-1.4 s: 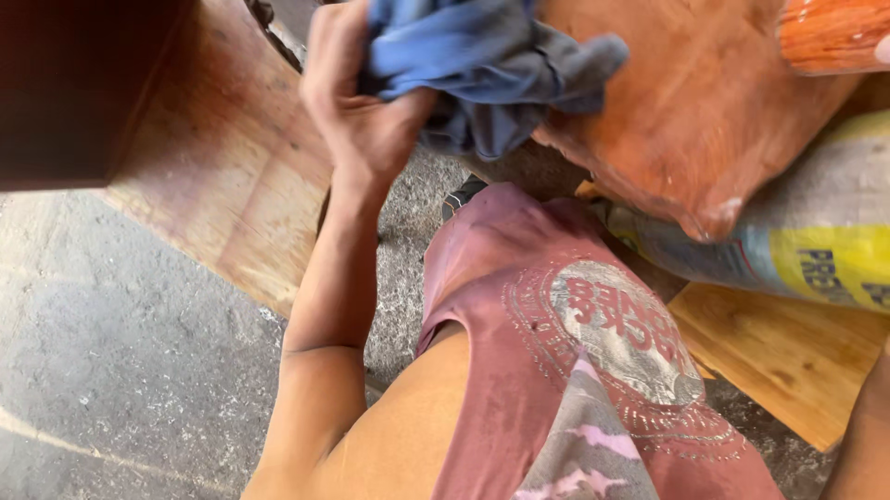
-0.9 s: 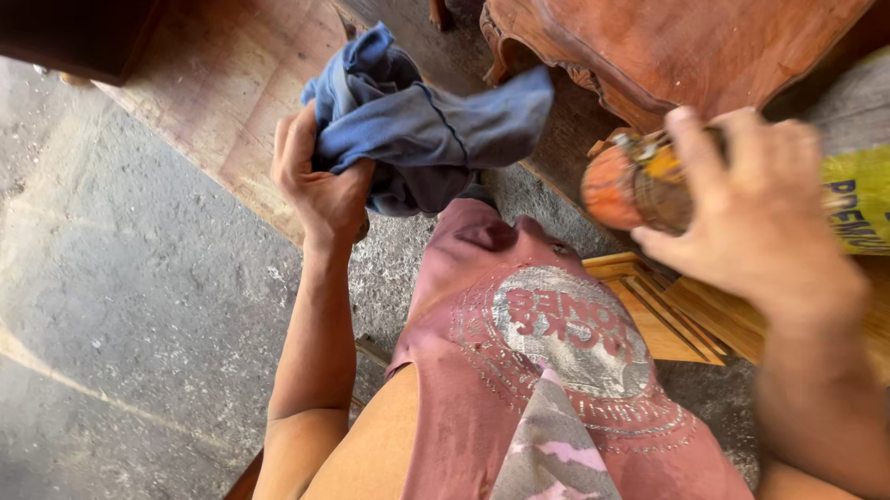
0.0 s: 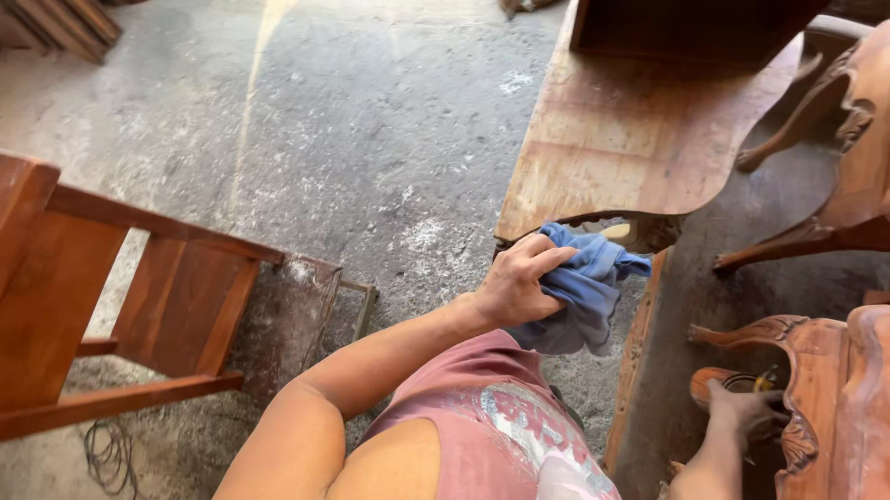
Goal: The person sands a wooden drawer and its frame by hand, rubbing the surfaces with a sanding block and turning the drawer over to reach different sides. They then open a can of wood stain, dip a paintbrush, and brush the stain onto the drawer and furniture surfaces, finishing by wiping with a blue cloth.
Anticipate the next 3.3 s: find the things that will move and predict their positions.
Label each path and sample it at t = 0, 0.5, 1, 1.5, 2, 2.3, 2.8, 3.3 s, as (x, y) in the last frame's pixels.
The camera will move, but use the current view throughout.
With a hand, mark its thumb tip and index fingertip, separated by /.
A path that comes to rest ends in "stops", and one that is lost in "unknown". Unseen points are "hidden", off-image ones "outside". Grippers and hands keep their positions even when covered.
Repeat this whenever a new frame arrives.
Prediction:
blue cloth: (581, 285) (573, 325) (607, 344) (760, 340) (730, 258) (782, 244) (830, 486) outside
spray gun with orange-stained canister: (723, 389) (711, 401) (723, 409) (723, 409) (723, 409) (723, 409) hidden hidden
left hand: (561, 295)/(577, 254) (551, 331)/(567, 292) (584, 338)/(597, 297) (722, 365)/(761, 290) (720, 254)/(741, 211) (745, 267)/(786, 205) (883, 490)/outside outside
right hand: (704, 367)/(815, 387) (695, 384)/(788, 411) (689, 369)/(739, 382) (770, 351)/(811, 366) (813, 274)/(858, 288) (836, 326)/outside (753, 381)/(845, 382) outside

